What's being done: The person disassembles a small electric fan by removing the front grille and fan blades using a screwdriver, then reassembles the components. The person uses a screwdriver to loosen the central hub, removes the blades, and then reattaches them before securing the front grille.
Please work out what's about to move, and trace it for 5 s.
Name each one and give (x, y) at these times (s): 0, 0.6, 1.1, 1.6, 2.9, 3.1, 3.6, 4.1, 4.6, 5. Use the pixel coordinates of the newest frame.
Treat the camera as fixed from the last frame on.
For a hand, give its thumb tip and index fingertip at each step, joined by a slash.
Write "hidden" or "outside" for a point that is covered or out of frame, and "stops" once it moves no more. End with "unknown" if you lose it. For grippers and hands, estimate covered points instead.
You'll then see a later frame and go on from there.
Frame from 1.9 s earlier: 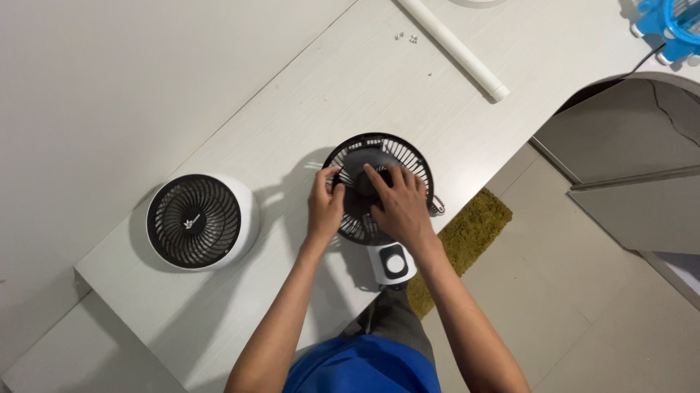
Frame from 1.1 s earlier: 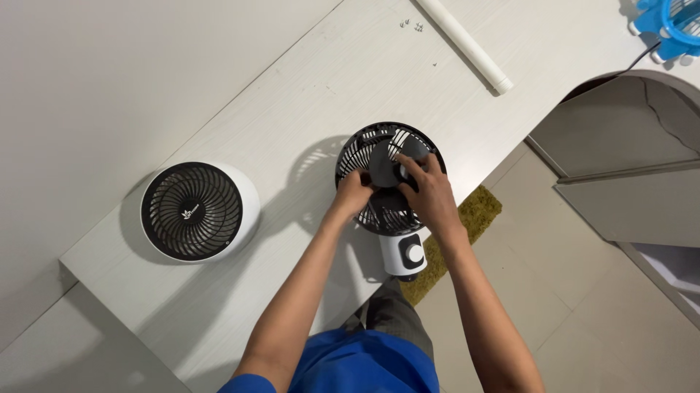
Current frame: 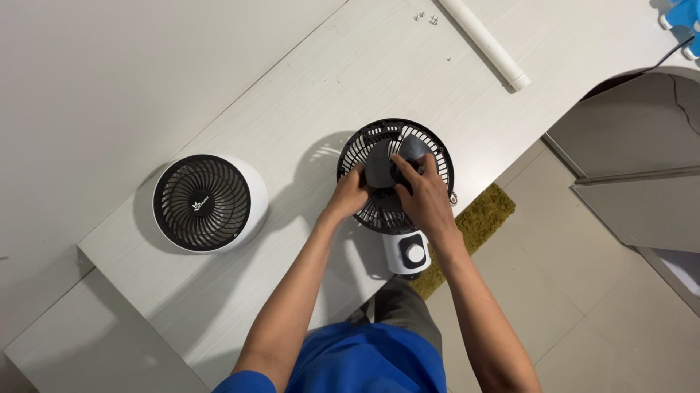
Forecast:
black fan blades with motor: (399, 169) (401, 166) (406, 159) (409, 158) (450, 189) (450, 188) (447, 193) (445, 175) (437, 172) (437, 170)
left hand: (369, 186)/(370, 171) (371, 186)/(369, 175) (373, 184)/(372, 178) (372, 184)/(370, 177) (364, 183)/(365, 173) (364, 192)/(366, 183) (389, 187)/(398, 179) (397, 211)/(397, 199) (396, 204)/(386, 193) (396, 205)/(394, 198)
right hand: (398, 189)/(392, 155) (400, 187)/(396, 152) (404, 178)/(403, 144) (406, 177)/(404, 140) (462, 207)/(466, 171) (464, 209)/(466, 173) (463, 212)/(463, 178) (452, 189)/(457, 157) (440, 183)/(446, 150) (441, 184)/(446, 150)

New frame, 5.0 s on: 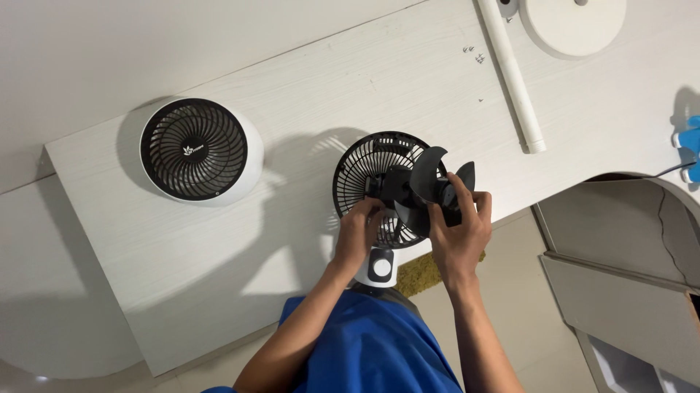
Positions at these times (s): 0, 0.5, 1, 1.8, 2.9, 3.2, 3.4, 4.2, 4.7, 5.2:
black fan rear grille with white control base: (387, 194) (392, 189) (393, 187) (400, 174) (390, 174) (395, 176) stops
black fan blades with motor: (434, 190) (436, 193) (435, 203) (430, 212) (440, 200) (450, 200) (448, 200) (444, 202) (437, 207) (428, 205)
left hand: (382, 212)/(382, 205) (388, 206)/(381, 203) (370, 197)/(365, 194) (340, 209)/(340, 208) (382, 213)/(377, 202) (399, 216)/(398, 201) (395, 204)/(395, 199) (378, 193)/(376, 186) (377, 170)/(389, 171) (383, 177)/(388, 167)
right hand: (434, 204)/(450, 173) (432, 207)/(451, 178) (432, 218)/(454, 191) (426, 226)/(448, 204) (443, 200)/(468, 188) (456, 195)/(481, 190) (461, 199)/(483, 194) (455, 205)/(479, 197) (445, 223)/(464, 201) (430, 224)/(449, 198)

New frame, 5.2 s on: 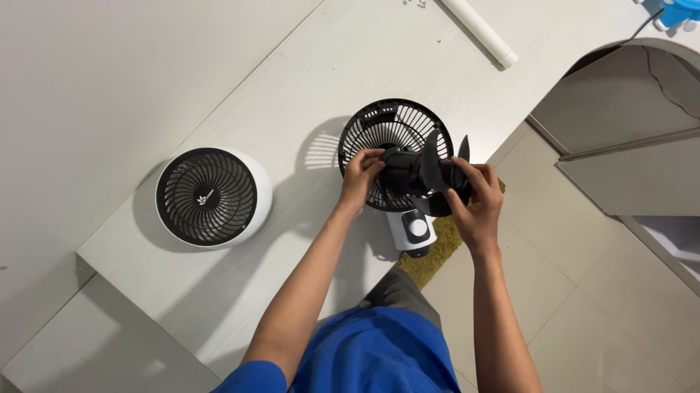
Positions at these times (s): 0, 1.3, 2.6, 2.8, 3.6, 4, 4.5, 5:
black fan blades with motor: (435, 172) (430, 173) (441, 170) (443, 169) (450, 165) (441, 168) (430, 160) (422, 152)
left hand: (383, 163)/(383, 152) (380, 168)/(380, 168) (358, 213)/(358, 210) (357, 215)/(357, 212) (390, 161)/(384, 145) (393, 148)/(398, 145) (393, 140)/(400, 137) (374, 155)/(383, 144)
right hand: (444, 189)/(452, 158) (435, 190)/(443, 156) (449, 184)/(461, 154) (450, 181)/(462, 154) (457, 170)/(471, 148) (446, 180)/(457, 151) (429, 180)/(437, 148) (422, 168)/(427, 138)

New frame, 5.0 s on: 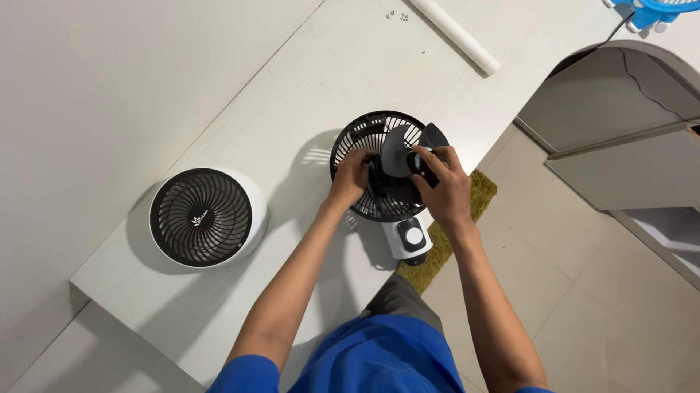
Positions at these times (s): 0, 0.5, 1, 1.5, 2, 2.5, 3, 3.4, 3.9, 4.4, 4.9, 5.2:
black fan blades with motor: (410, 162) (409, 160) (397, 162) (394, 155) (393, 155) (392, 155) (391, 160) (390, 161) (397, 157) (392, 163) (386, 164) (386, 165)
left hand: (364, 165)/(372, 155) (366, 174)/(369, 161) (366, 170)/(366, 156) (354, 168)/(355, 162) (420, 222)/(397, 210) (431, 217)/(393, 205) (421, 212)/(402, 196) (417, 213)/(407, 202) (403, 231)/(405, 214) (345, 158)/(348, 155) (349, 139)/(365, 150) (359, 147)/(367, 146)
right hand: (411, 177)/(413, 148) (410, 173)/(411, 143) (395, 176)/(395, 148) (391, 173)/(391, 143) (390, 170)/(391, 141) (393, 171)/(393, 140) (389, 177)/(390, 147) (388, 178)/(389, 147) (387, 174)/(396, 144) (398, 183)/(411, 148) (391, 213)/(391, 213) (389, 202)/(386, 198)

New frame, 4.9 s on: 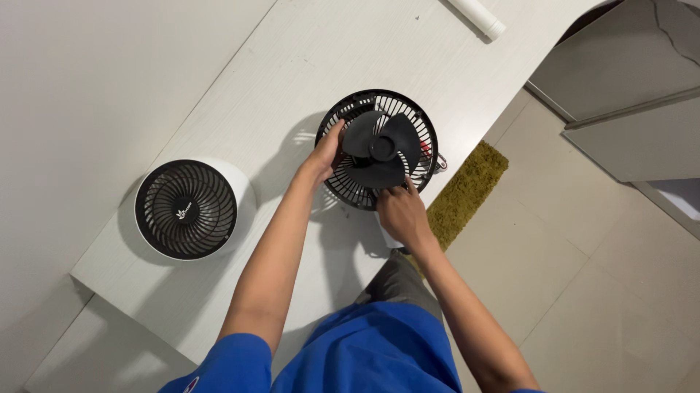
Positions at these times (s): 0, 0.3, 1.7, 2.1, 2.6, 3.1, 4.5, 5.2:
black fan rear grille with white control base: (376, 155) (376, 155) (375, 157) (372, 160) (364, 151) (336, 107) (303, 86) (299, 81)
black fan blades with motor: (382, 147) (382, 147) (377, 142) (372, 146) (361, 138) (330, 93) (292, 69) (288, 61)
left hand: (341, 122)/(360, 132) (352, 130)/(362, 128) (329, 141)/(351, 142) (349, 154)/(357, 154) (340, 149)/(346, 151) (310, 106)/(320, 114) (307, 100)/(298, 90) (309, 90)/(279, 67)
right hand: (384, 200)/(384, 200) (382, 188)/(380, 184) (390, 220)/(420, 197) (406, 186)/(411, 177) (409, 169)/(407, 162) (384, 113)/(382, 110) (350, 81)/(345, 80) (349, 79)/(345, 83)

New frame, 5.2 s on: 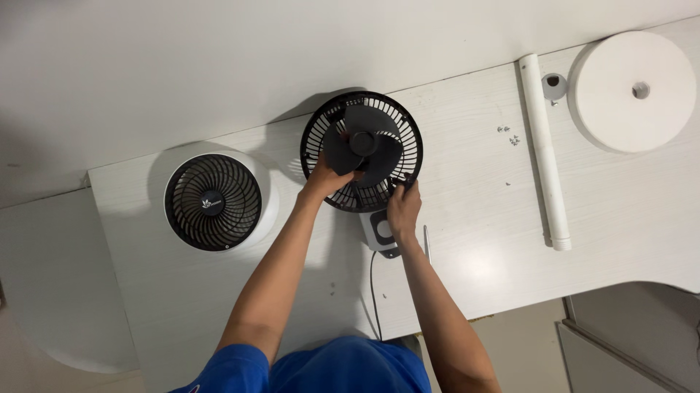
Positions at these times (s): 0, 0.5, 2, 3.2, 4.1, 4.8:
black fan rear grille with white control base: (362, 158) (362, 159) (364, 152) (338, 184) stops
black fan blades with motor: (363, 143) (365, 143) (370, 141) (332, 184) stops
small metal screw: (384, 296) (384, 296) (384, 296) (384, 296) hidden (382, 311)
left hand: (363, 173)/(354, 139) (365, 173)/(358, 135) (350, 169)/(344, 143) (324, 304)/(316, 283) (320, 294)/(320, 290) (317, 290)/(316, 288)
right hand: (403, 186)/(398, 184) (404, 185)/(399, 183) (402, 180)/(415, 170) (379, 313)/(382, 305) (379, 307)/(383, 306) (372, 312)/(373, 310)

